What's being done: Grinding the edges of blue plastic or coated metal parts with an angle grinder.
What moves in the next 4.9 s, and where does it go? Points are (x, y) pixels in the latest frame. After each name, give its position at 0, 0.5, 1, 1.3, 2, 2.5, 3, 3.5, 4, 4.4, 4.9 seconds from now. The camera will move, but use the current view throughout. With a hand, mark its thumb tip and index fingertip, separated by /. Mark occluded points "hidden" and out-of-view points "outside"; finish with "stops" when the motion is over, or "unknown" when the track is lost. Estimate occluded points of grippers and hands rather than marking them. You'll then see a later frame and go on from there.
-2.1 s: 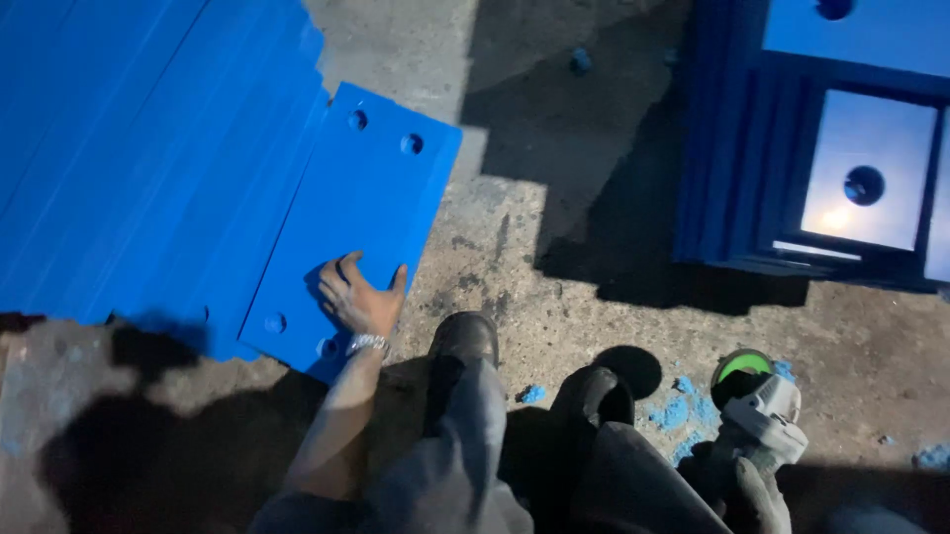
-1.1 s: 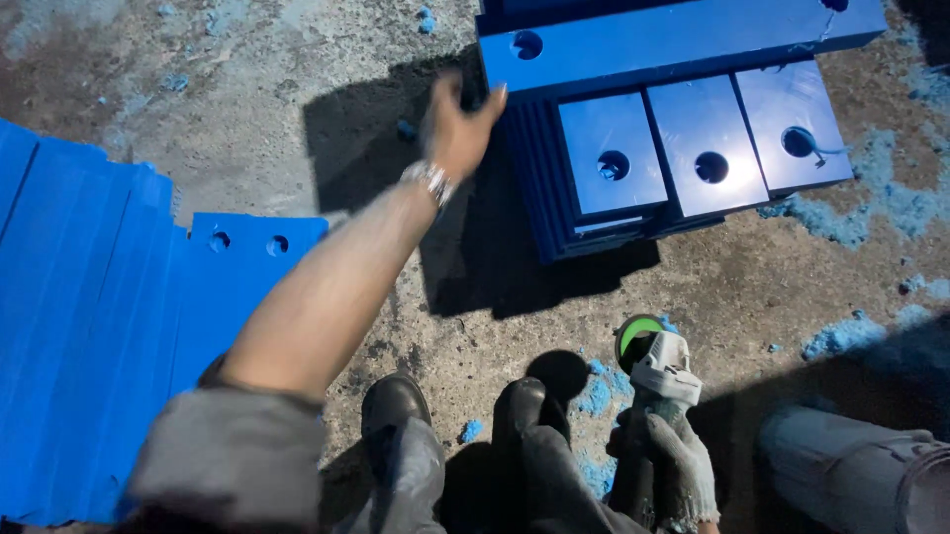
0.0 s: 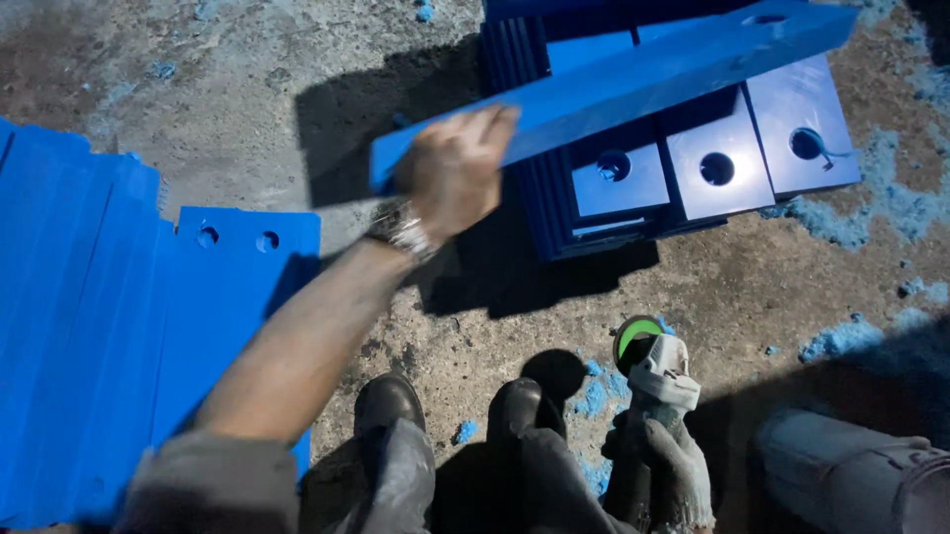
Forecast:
angle grinder with green disc: (661, 383) (685, 396) (659, 386) (624, 377) (594, 372) (552, 363) (535, 361) (590, 359) (675, 373) (659, 362) (524, 349)
blue two-hole plate: (616, 89) (468, 304) (475, 340) (463, 338) (464, 331) (466, 326) (467, 326) (466, 327) (464, 329) (462, 327) (476, 330)
left hand: (486, 158)/(508, 113) (343, 364)/(337, 336) (389, 351)/(399, 333) (422, 351)/(424, 317) (417, 343)/(424, 316) (420, 339)/(424, 315) (421, 340)/(424, 317) (424, 341)/(427, 318) (425, 341)/(428, 319) (421, 338)/(427, 318) (426, 348)/(433, 316)
right hand: (651, 483)/(639, 460) (683, 460)/(673, 439) (645, 448)/(653, 428) (605, 437)/(620, 412) (563, 426)/(599, 410) (533, 421)/(574, 393) (521, 416)/(563, 383) (561, 411)/(594, 395) (639, 416)/(671, 405) (625, 405)/(657, 399) (508, 405)/(552, 364)

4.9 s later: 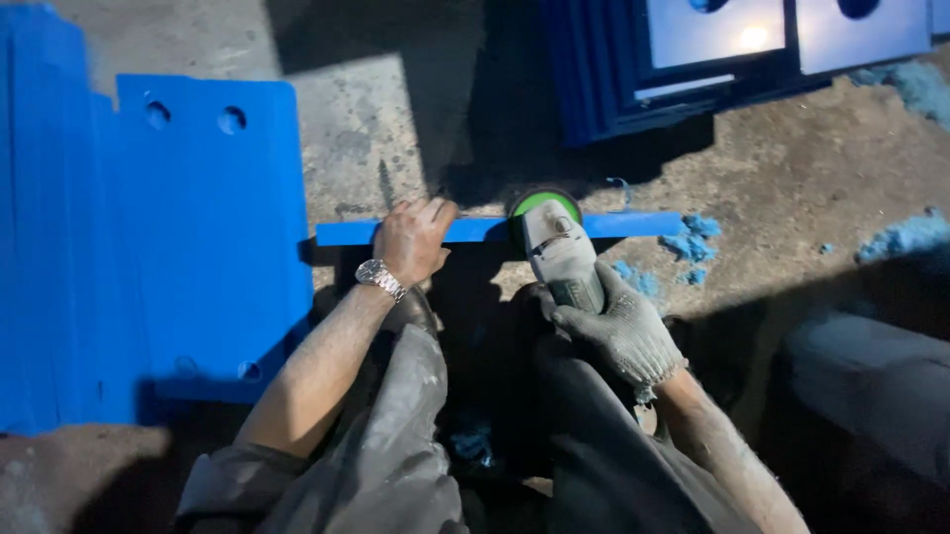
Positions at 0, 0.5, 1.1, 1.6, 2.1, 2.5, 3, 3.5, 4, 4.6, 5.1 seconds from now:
angle grinder with green disc: (561, 254) (645, 272) (689, 262) (662, 262) (522, 268) (568, 259) (600, 267) (559, 270) (528, 265) (533, 273) (609, 264)
blue two-hole plate: (497, 230) (518, 234) (589, 221) (585, 220) (591, 218) (601, 216) (596, 217) (599, 212) (607, 215) (606, 213) (592, 222)
left hand: (441, 249)/(451, 214) (378, 257)/(389, 230) (441, 260)/(450, 233) (425, 265)/(439, 233) (421, 263)/(426, 238) (428, 263)/(429, 236) (430, 261)/(433, 236) (432, 258)/(430, 233) (429, 261)/(439, 232) (443, 253)/(440, 232) (437, 268)/(429, 241)
right hand: (544, 315)/(590, 270) (621, 336)/(650, 308) (648, 318)/(688, 300) (620, 323)/(658, 305) (511, 330)/(554, 283) (546, 319)/(587, 282) (567, 325)/(608, 292) (531, 329)/(585, 279) (521, 334)/(553, 287) (516, 339)/(565, 277) (601, 325)/(642, 279)

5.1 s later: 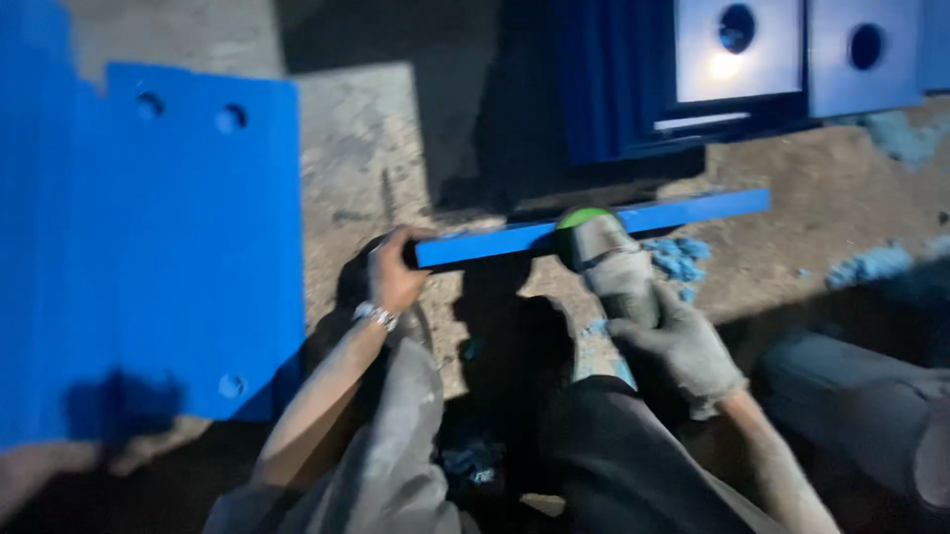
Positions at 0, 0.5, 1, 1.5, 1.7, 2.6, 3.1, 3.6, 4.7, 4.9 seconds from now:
angle grinder with green disc: (615, 267) (828, 282) (786, 291) (704, 286) (692, 287) (643, 273) (651, 273) (663, 277) (734, 318) (733, 317)
blue two-hole plate: (594, 227) (569, 223) (503, 169) (515, 103) (515, 95) (485, 73) (476, 74) (493, 84) (496, 168) (482, 174)
left hand: (437, 264)/(430, 236) (415, 262)/(406, 236) (425, 145)/(483, 118) (497, 167)/(556, 139) (485, 152)/(548, 119) (469, 156)/(535, 118) (487, 171)/(552, 137) (485, 163)/(542, 127) (481, 157)/(497, 144) (452, 140)/(465, 131)
right hand: (608, 325)/(643, 283) (809, 342)/(803, 329) (761, 367)/(767, 336) (688, 384)/(701, 322) (674, 381)/(688, 318) (639, 388)/(658, 292) (648, 387)/(664, 296) (662, 383)/(665, 315) (711, 379)/(721, 359) (716, 380)/(721, 357)

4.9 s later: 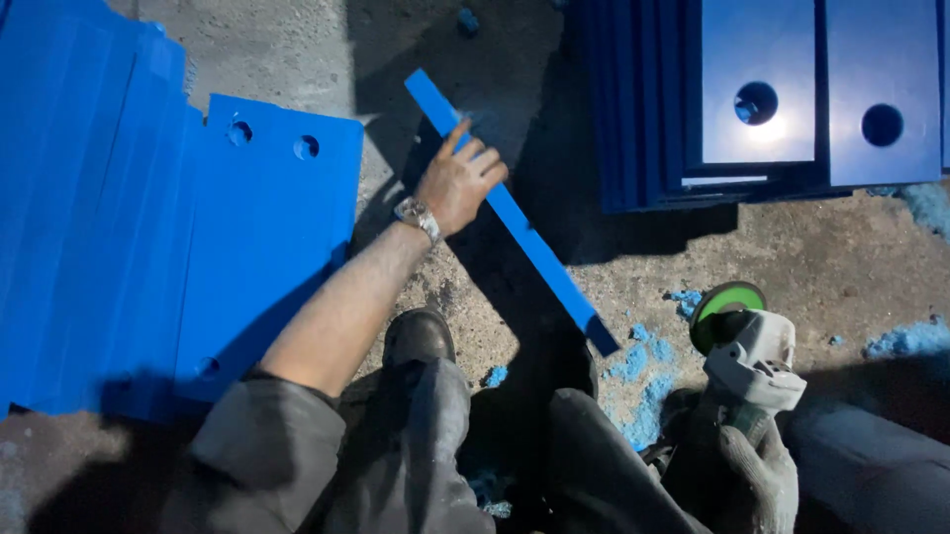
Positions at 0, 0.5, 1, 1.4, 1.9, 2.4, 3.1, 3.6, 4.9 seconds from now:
angle grinder with green disc: (753, 374) (718, 353) (617, 330) (540, 306) (576, 314) (527, 295) (866, 384) (804, 348) hidden
blue two-hole plate: (511, 212) (566, 290) (566, 290) (575, 296) (574, 297) (579, 293) (541, 272) (545, 292) (288, 298)
left hand: (487, 179)/(498, 172) (475, 282)/(487, 252) (406, 270)/(421, 242) (407, 262)/(423, 241) (417, 271)/(426, 242) (423, 270)/(430, 237) (452, 267)/(448, 229) (507, 273)/(539, 246) (202, 399)/(215, 394)
right hand: (731, 436)/(738, 413) (701, 418)/(716, 394) (609, 396)/(637, 340) (526, 365)/(568, 313) (562, 372)/(598, 325) (524, 352)/(551, 297) (850, 439)/(850, 421) (777, 399)/(780, 378) unknown

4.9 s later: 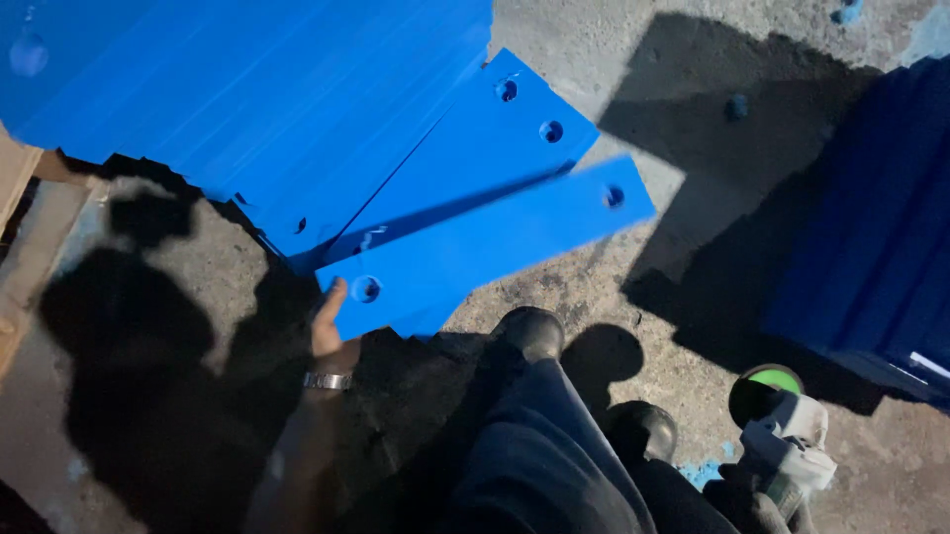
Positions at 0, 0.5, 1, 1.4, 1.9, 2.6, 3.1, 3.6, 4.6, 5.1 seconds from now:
angle grinder with green disc: hidden hidden hidden (772, 484) (752, 496) (772, 512) outside outside (824, 487) (850, 500)
blue two-hole plate: (490, 242) (408, 175) (439, 172) stops
blue two-hole plate: hidden hidden hidden hidden outside outside (910, 430) (703, 380) (652, 340) (654, 343)
left hand: (346, 280)/(352, 283) (312, 241)/(305, 267) (374, 242)/(333, 232) (756, 290)/(749, 263) outside outside (706, 327)/(747, 305) (598, 319)/(612, 308) (602, 329)/(638, 311) (603, 330)/(639, 312)

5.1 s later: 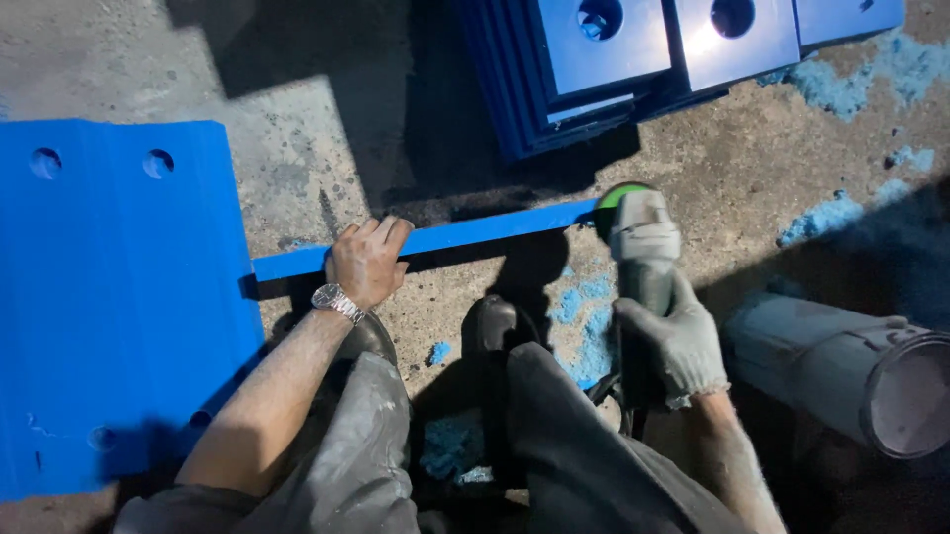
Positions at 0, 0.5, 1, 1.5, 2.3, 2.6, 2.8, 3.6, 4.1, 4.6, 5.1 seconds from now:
angle grinder with green disc: (643, 240) (641, 253) (637, 257) (681, 261) (538, 259) (563, 253) (490, 267) (561, 269) (483, 281) (542, 259) (579, 248)
blue two-hole plate: (445, 236) (445, 235) (446, 233) (434, 235) (446, 235) (449, 240) (449, 239) (452, 239) (445, 242) (516, 222) (528, 216)
left hand: (402, 262)/(407, 226) (403, 257)/(407, 226) (403, 257)/(408, 226) (403, 259)/(409, 228) (408, 262)/(405, 226) (411, 262)/(409, 227) (397, 260)/(398, 228) (327, 283)/(317, 251) (319, 282)/(315, 253) (364, 275)/(362, 247) (386, 265)/(382, 246)
right hand: (600, 302)/(642, 269) (597, 319)/(639, 283) (599, 321)/(636, 291) (643, 318)/(680, 297) (532, 330)/(570, 280) (539, 323)/(580, 274) (489, 335)/(527, 275) (541, 343)/(585, 283) (488, 351)/(522, 288) (548, 344)/(572, 280) (556, 323)/(594, 279)

